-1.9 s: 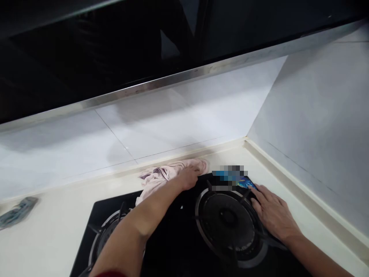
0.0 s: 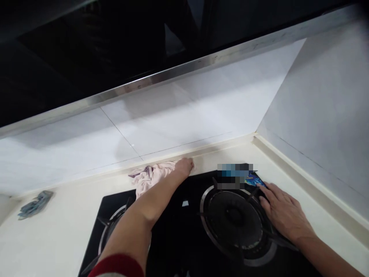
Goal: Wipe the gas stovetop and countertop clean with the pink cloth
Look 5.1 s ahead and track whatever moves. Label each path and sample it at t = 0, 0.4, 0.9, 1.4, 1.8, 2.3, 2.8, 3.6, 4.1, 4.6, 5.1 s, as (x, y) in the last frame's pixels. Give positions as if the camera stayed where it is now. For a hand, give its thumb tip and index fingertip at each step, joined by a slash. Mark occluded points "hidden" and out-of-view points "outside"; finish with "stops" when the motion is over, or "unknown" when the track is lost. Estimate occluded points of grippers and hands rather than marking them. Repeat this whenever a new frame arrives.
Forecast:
pink cloth: (153, 175) (161, 174) (159, 175) (160, 175) (161, 175) (135, 181) (137, 181) (140, 180) (143, 178) (136, 185) (169, 177)
left hand: (194, 167)/(191, 164) (200, 175)/(197, 165) (207, 177)/(200, 166) (211, 184)/(204, 170) (199, 169)/(197, 161) (173, 184)/(168, 178) unknown

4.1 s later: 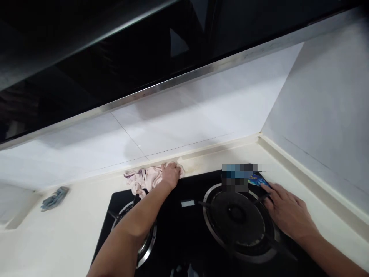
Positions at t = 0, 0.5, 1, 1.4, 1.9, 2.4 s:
pink cloth: (150, 177) (143, 183) (174, 176) (163, 181) (171, 172) (151, 174)
left hand: (177, 172)/(178, 173) (172, 179)/(168, 179) (215, 179)/(214, 176) (186, 195)/(188, 187) (205, 168)/(206, 161) (173, 167)/(173, 166)

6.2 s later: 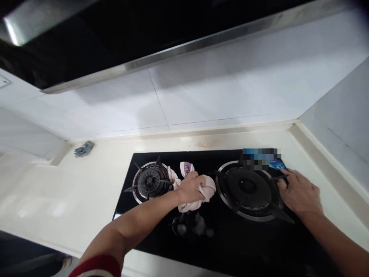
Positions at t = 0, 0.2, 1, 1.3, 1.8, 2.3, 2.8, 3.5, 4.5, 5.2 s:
pink cloth: (190, 190) (186, 182) outside outside outside outside outside (233, 272) (233, 275) (199, 276)
left hand: (203, 195)/(201, 185) (191, 179)/(182, 173) outside outside/(98, 269) outside outside (129, 232)/(132, 226) (119, 228)/(120, 220) (121, 218)/(119, 220) (121, 218)/(120, 220)
right hand: (280, 178)/(280, 170) (281, 178)/(279, 171) (279, 219)/(265, 203) outside/(148, 259) outside outside (234, 246)/(238, 233) (229, 229)/(232, 222) (213, 234)/(216, 223) (187, 260)/(182, 245)

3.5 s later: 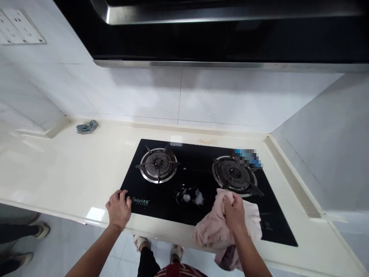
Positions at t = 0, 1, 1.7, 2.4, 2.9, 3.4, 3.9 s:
pink cloth: (224, 225) (224, 227) (203, 223) (207, 221) (206, 221) (218, 222) (232, 222)
left hand: (127, 197)/(126, 192) (128, 190)/(126, 192) stops
right hand: (224, 196)/(225, 195) (212, 200)/(212, 196) (195, 213)/(190, 205) (189, 223)/(180, 203) (194, 235)/(187, 217) unknown

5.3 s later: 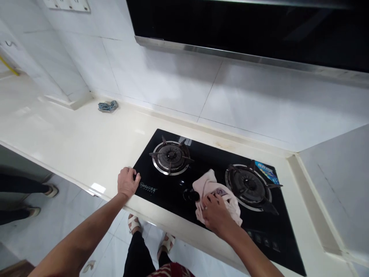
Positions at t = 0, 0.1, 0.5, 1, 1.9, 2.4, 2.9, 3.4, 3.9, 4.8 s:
pink cloth: (216, 198) (214, 196) (221, 192) (234, 216) (215, 227) (210, 225) (212, 226) (197, 229) (186, 231) (180, 221)
left hand: (138, 173)/(136, 175) (138, 173)/(136, 175) (138, 173)/(136, 175) (138, 173)/(136, 175) (138, 173)/(136, 175) (138, 173)/(136, 175) (138, 174)/(136, 175) (138, 173)/(135, 175) (138, 172)/(135, 173) (169, 225)/(171, 220)
right hand: (204, 213)/(201, 211) (203, 210)/(201, 208) (212, 190)/(215, 194) (215, 226)/(215, 226) (240, 217)/(239, 215) (204, 188)/(207, 198) (213, 190)/(211, 198) (204, 229)/(203, 218) (185, 207)/(200, 196) (174, 218)/(185, 203)

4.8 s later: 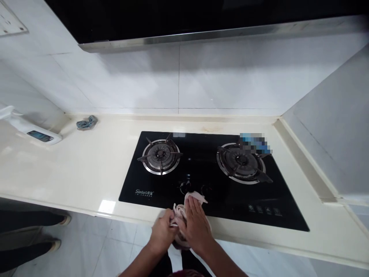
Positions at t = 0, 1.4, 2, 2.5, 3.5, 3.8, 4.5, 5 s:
pink cloth: (183, 217) (165, 184) (178, 175) (177, 178) (162, 186) stops
left hand: (173, 225)/(174, 219) (152, 201)/(157, 192) (171, 192)/(179, 176) (169, 192)/(175, 180) (136, 186)/(140, 180) stops

